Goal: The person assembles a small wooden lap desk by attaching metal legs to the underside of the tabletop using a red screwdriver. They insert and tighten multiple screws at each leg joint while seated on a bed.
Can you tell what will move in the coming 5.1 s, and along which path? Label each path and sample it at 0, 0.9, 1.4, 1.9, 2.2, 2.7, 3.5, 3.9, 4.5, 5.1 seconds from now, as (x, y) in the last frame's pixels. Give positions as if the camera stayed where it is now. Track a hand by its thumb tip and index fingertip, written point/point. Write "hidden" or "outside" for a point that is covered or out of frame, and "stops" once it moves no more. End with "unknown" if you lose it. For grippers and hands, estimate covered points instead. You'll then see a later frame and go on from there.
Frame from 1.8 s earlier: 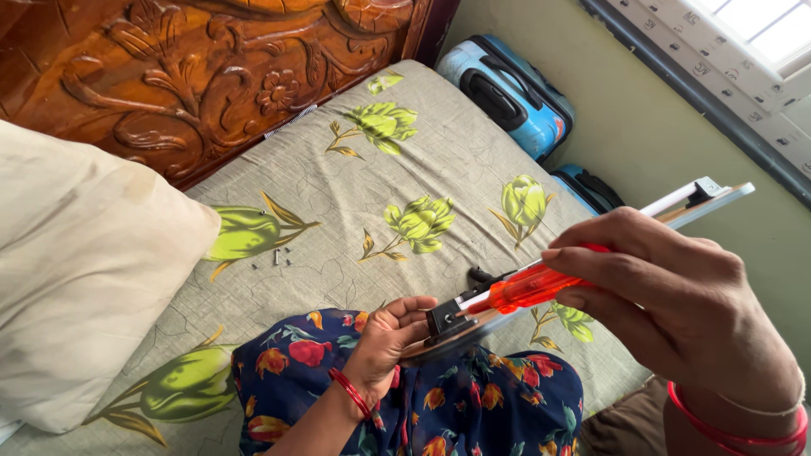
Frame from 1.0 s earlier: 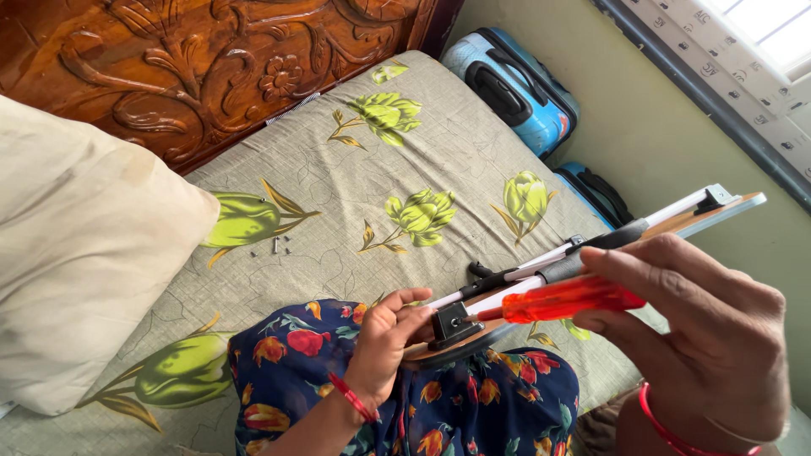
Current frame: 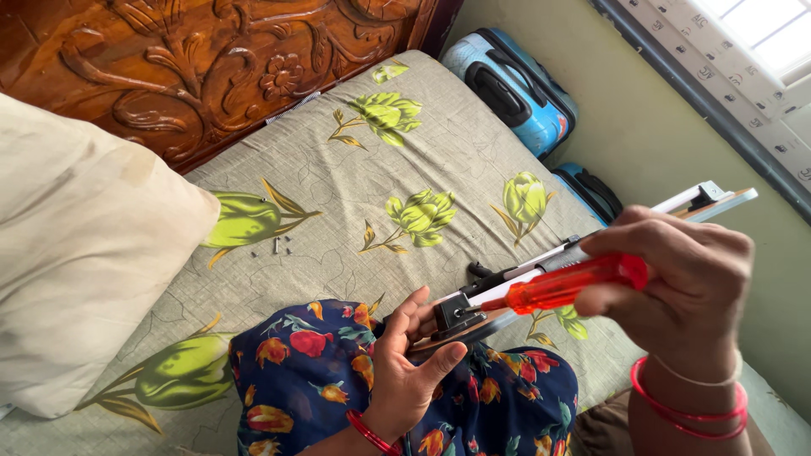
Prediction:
red screwdriver: (542, 293) (553, 286) (541, 284) (528, 278) (532, 284) (541, 275) (524, 264) (534, 260) (530, 256) (576, 270)
wooden lap desk with folding legs: (568, 260) (581, 264) (586, 249) (563, 252) (567, 252) (515, 294) (509, 287) (517, 282) (542, 276) (542, 279)
left hand: (459, 347)/(427, 289) (456, 331)/(414, 271) (452, 326)/(406, 263) (450, 321)/(405, 261) (464, 313)/(423, 264) (475, 319)/(440, 268) (425, 277)/(416, 241) (432, 281)/(431, 252) (443, 292)/(446, 263) (442, 297)/(446, 264)
right hand: (570, 284)/(571, 235) (601, 302)/(597, 263) (578, 308)/(564, 253) (562, 302)/(556, 251) (576, 311)/(560, 267) (559, 292)/(555, 261) (552, 287)/(556, 261) (557, 268)/(540, 236) (558, 255)/(576, 225) (616, 277)/(584, 235)

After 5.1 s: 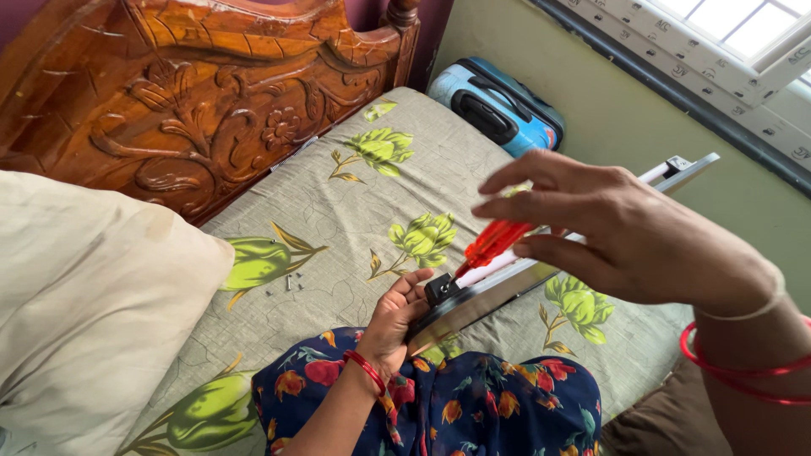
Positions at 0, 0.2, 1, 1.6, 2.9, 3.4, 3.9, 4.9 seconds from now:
red screwdriver: (487, 246) (486, 249) (477, 240) (466, 256) (501, 203) (539, 340) (522, 311) (549, 276)
wooden lap desk with folding legs: (522, 271) (525, 267) (523, 267) (524, 270) (535, 239) (538, 294) (586, 251) (520, 272)
left hand: (432, 302)/(432, 272) (430, 299)/(432, 273) (433, 303)/(435, 276) (435, 307)/(437, 279) (454, 257)/(440, 246) (465, 374)/(447, 315) (475, 286)/(445, 236) (422, 323)/(411, 270)
right hand: (516, 245)/(490, 216) (504, 235)/(489, 202) (497, 234)/(481, 195) (513, 250)/(493, 219) (525, 183)/(527, 160) (568, 350)/(581, 306) (540, 359)/(548, 326) (552, 301)/(559, 296)

